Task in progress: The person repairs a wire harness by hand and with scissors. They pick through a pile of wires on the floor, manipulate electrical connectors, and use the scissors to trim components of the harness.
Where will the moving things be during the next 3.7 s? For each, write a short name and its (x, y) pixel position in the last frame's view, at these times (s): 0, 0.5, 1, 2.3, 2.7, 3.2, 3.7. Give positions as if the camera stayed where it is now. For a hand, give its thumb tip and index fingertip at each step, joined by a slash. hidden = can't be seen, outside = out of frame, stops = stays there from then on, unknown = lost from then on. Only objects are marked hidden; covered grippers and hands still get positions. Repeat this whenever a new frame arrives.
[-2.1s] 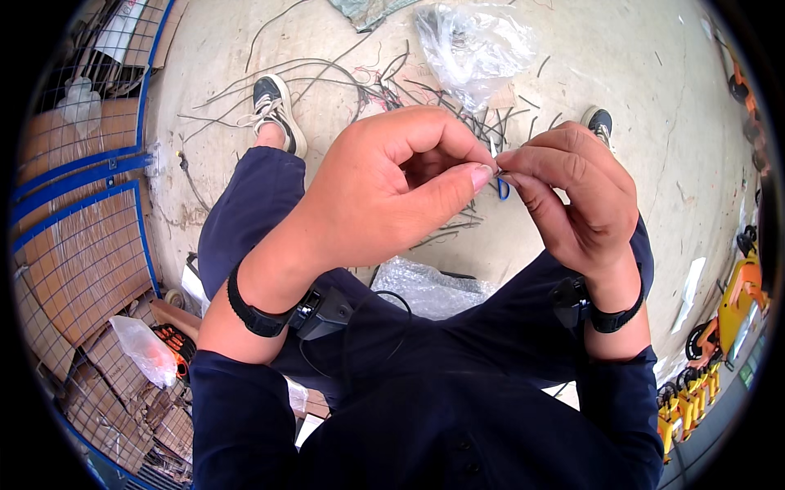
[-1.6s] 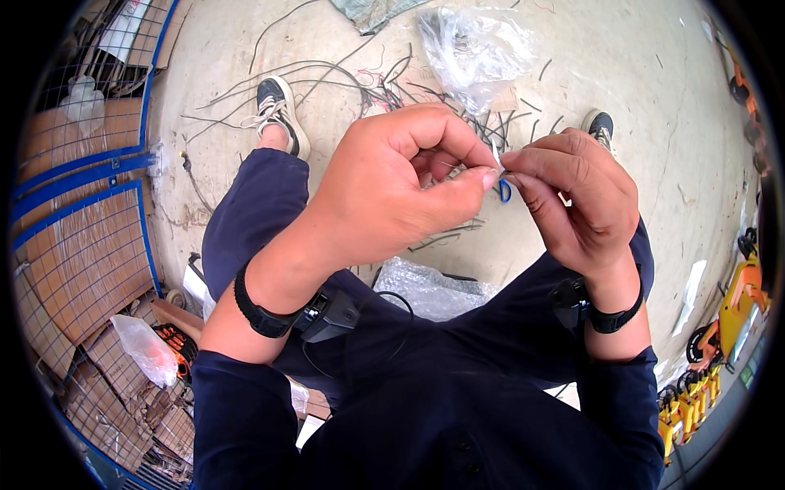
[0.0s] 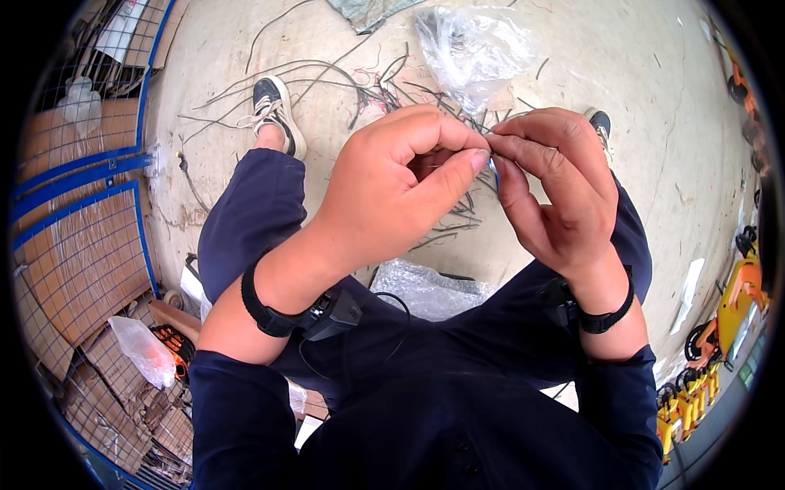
left hand: (468, 163)/(471, 154) (472, 163)/(475, 157) (471, 160)/(472, 157) (480, 156)/(477, 150) (482, 153)/(483, 147) (479, 150)/(481, 145) (466, 157)/(469, 158)

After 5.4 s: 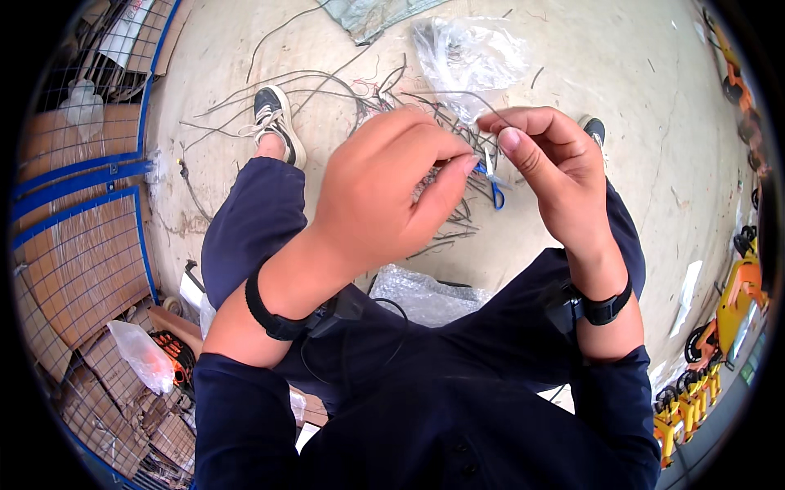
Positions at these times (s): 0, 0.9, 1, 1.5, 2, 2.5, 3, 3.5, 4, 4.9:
thin black wire: (486, 105) (478, 161) (477, 161) (487, 116) (488, 180) (482, 197) (493, 194) (494, 201) (500, 205) (504, 212)
left hand: (449, 166)/(462, 137) (420, 128)/(420, 127) (417, 130)/(416, 129) (416, 111)/(397, 99) (477, 188)/(456, 182) (466, 198)/(448, 212) (484, 193)/(463, 212) (477, 200)/(464, 219) (482, 202)/(471, 220) (481, 209)/(468, 239)
right hand: (503, 137)/(496, 125) (529, 181)/(506, 191) (531, 182)/(510, 189) (519, 150)/(501, 158) (488, 187)/(486, 192) (490, 209)/(480, 214) (504, 208)/(488, 208) (501, 212)/(490, 213) (515, 212)/(498, 219) (529, 212)/(507, 224)

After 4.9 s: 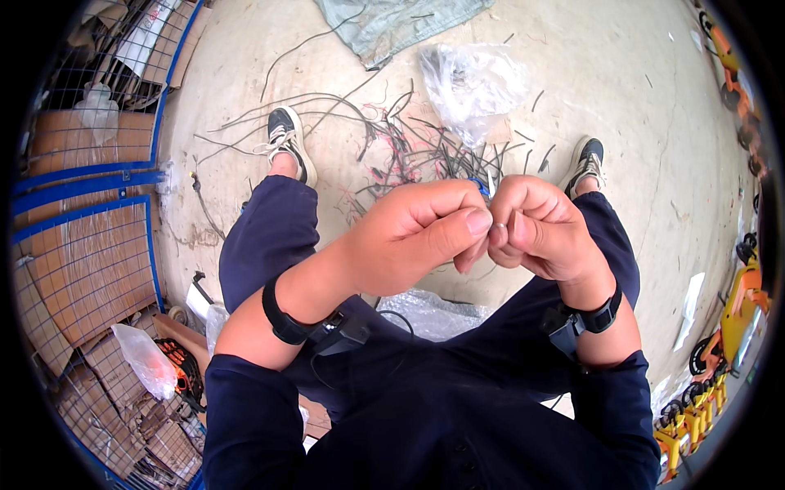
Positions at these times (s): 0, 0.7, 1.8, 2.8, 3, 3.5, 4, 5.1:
thin black wire: (497, 225) (498, 253) (490, 206) (482, 205) (480, 204) (482, 208) (481, 204) (491, 179)
left hand: (477, 223)/(466, 249) (480, 246)/(464, 269) (461, 200)/(474, 186) (460, 202)/(471, 189) (459, 196)/(468, 183) (464, 203)/(480, 190) (464, 203)/(475, 190) (467, 186)/(479, 170)
right hand: (518, 225)/(500, 236) (518, 245)/(504, 252) (509, 207)/(498, 211) (490, 222)/(474, 218) (491, 222)/(473, 225) (488, 223)/(472, 229) (489, 221)/(471, 224) (498, 185)/(493, 176)

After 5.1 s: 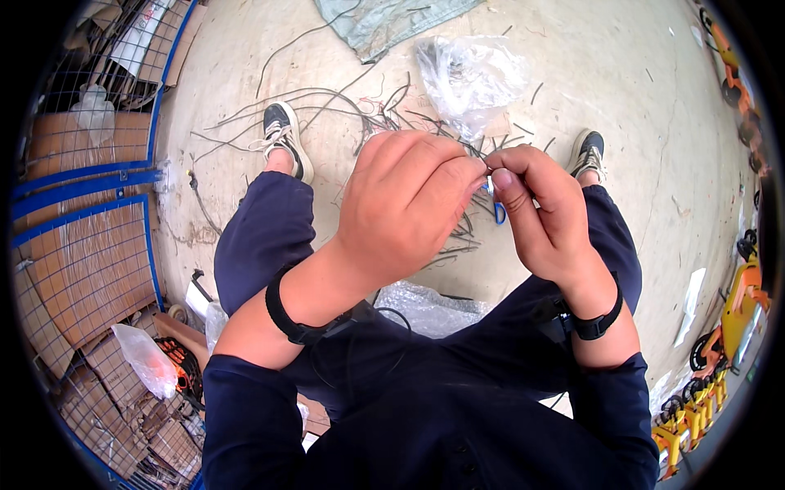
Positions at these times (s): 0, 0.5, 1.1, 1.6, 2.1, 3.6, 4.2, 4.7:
thin black wire: (488, 173) (477, 182) (469, 192) (477, 191) (470, 195) (476, 206) (479, 192) (477, 162)
left hand: (463, 180)/(475, 164) (451, 194)/(464, 176) (446, 192)/(454, 180) (450, 203)/(464, 187) (444, 196)/(452, 191) (447, 207)/(463, 197) (469, 196)/(469, 188) (476, 177)/(473, 155)
right hand: (496, 180)/(491, 170) (495, 190)/(487, 180) (481, 198)/(476, 199) (485, 194)/(487, 199) (484, 200)/(479, 202) (491, 216)/(483, 224) (491, 207)/(485, 216) (482, 192)/(478, 194)

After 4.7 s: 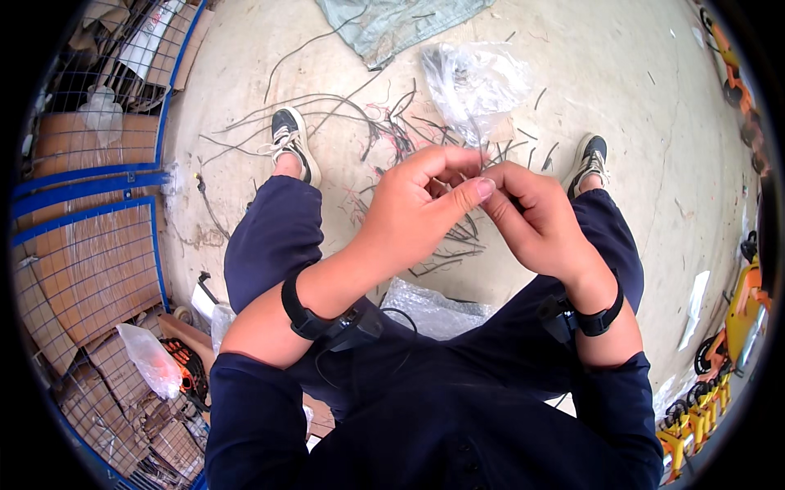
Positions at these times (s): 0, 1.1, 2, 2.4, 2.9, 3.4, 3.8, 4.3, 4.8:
thin black wire: (481, 165) (488, 180) (503, 181) (482, 180) (487, 195) (480, 195) (481, 192) (503, 162) (501, 164)
left hand: (479, 179)/(476, 158) (471, 209)/(473, 205) (485, 199)/(489, 203) (475, 193)/(475, 199) (477, 204)/(479, 212) (473, 199)/(474, 214) (468, 195)/(472, 207) (480, 191)/(487, 179) (484, 182)/(486, 188)
right hand: (485, 194)/(482, 196) (505, 176)/(487, 210) (552, 160)/(526, 191) (493, 188)/(481, 165) (515, 207)/(502, 194) (515, 203)/(497, 187) (512, 194)/(498, 183) (516, 168)/(503, 193) (511, 156)/(518, 154)

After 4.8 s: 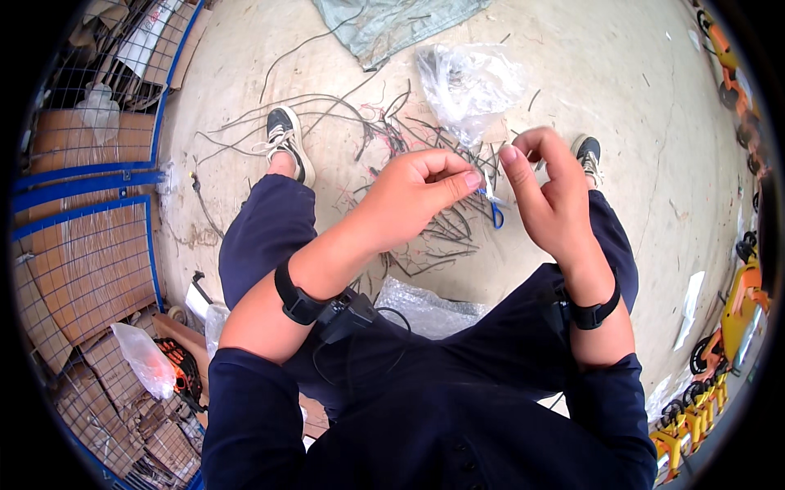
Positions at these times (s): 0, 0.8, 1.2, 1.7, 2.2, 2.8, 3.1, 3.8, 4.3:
thin black wire: (494, 162) (468, 210) (447, 252) (461, 203) (436, 204) (416, 360) (412, 444) (457, 328) (446, 162)
left hand: (477, 179)/(479, 186) (454, 218)/(463, 206) (440, 255)/(435, 254) (403, 203)/(405, 211) (429, 200)/(440, 212) (253, 351)/(298, 309) (257, 462)/(273, 432) (424, 407)/(436, 402) (421, 130)/(425, 126)
right hand: (503, 153)/(511, 152) (479, 227)/(479, 221) (453, 258)/(461, 254) (519, 198)/(519, 199) (444, 249)/(439, 197) (484, 363)/(474, 350) (512, 438)/(500, 397) (470, 245)/(476, 234) (460, 223)/(459, 204)

